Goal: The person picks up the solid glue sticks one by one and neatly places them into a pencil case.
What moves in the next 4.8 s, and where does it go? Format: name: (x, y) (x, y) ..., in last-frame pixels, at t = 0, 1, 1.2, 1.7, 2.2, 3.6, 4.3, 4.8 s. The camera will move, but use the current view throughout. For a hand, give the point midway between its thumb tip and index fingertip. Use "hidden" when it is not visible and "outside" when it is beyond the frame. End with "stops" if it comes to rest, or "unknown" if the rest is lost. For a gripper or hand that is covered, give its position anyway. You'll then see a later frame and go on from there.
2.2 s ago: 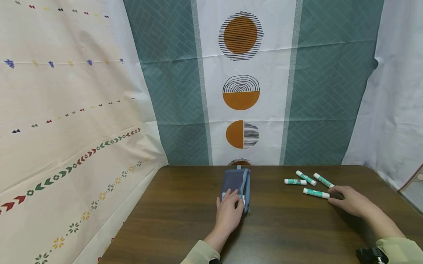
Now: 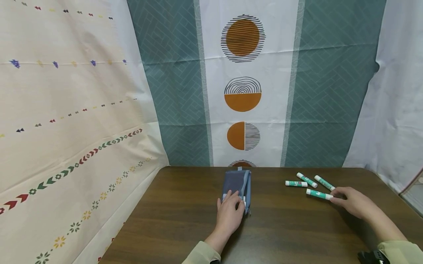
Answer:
green and white glue stick: (319, 194) (314, 187) (312, 186) (298, 185) (282, 184) (252, 191) (245, 193) (241, 193)
right hand: (330, 199) (324, 191) (321, 191) (307, 190) (290, 189) (260, 193) (253, 195) (247, 195)

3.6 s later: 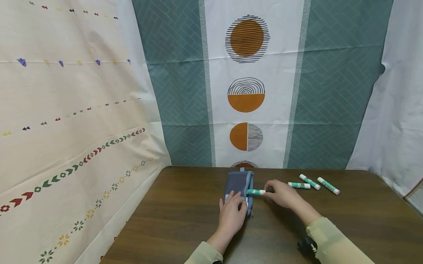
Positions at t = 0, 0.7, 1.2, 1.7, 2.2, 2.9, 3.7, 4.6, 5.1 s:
green and white glue stick: (254, 192) (248, 194) (243, 194) (239, 194) (237, 193) (237, 193) hidden hidden hidden
right hand: (263, 194) (255, 195) (250, 196) (247, 195) (246, 196) (246, 197) (247, 195) (256, 190) (264, 187)

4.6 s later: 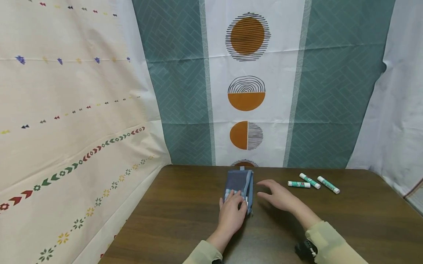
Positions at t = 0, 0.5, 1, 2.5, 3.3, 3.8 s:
right hand: (256, 189) (264, 186) (274, 182) (314, 175) (328, 182) (329, 187)

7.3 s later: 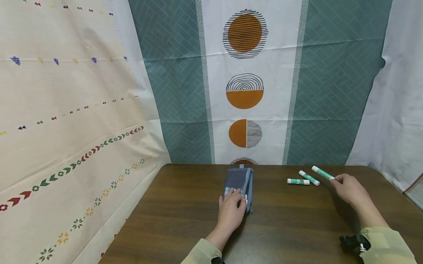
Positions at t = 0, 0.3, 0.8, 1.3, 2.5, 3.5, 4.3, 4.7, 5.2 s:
green and white glue stick: (323, 174) (318, 172) (304, 170) (290, 174) (260, 186) (246, 186) (237, 187) stops
right hand: (334, 180) (329, 178) (315, 176) (300, 179) (268, 189) (253, 188) (245, 189) stops

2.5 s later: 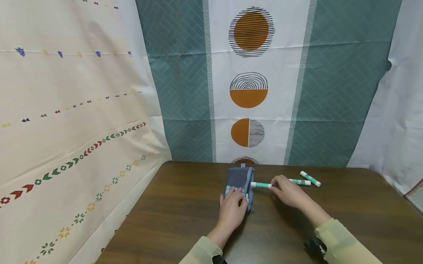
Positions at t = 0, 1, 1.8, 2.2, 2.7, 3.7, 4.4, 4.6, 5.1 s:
green and white glue stick: (262, 186) (248, 185) (239, 186) stops
right hand: (270, 189) (255, 187) (247, 188) (247, 188) (246, 187) (253, 185) (270, 178) (275, 177) (288, 175)

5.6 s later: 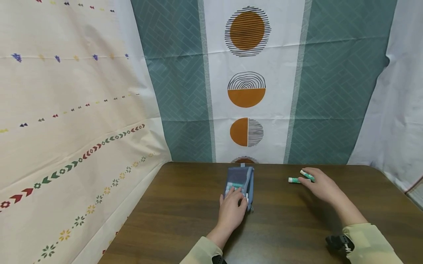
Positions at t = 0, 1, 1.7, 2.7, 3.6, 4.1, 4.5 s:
right hand: (300, 175) (317, 177) (319, 180) (319, 184) (320, 184) (322, 182) (325, 179)

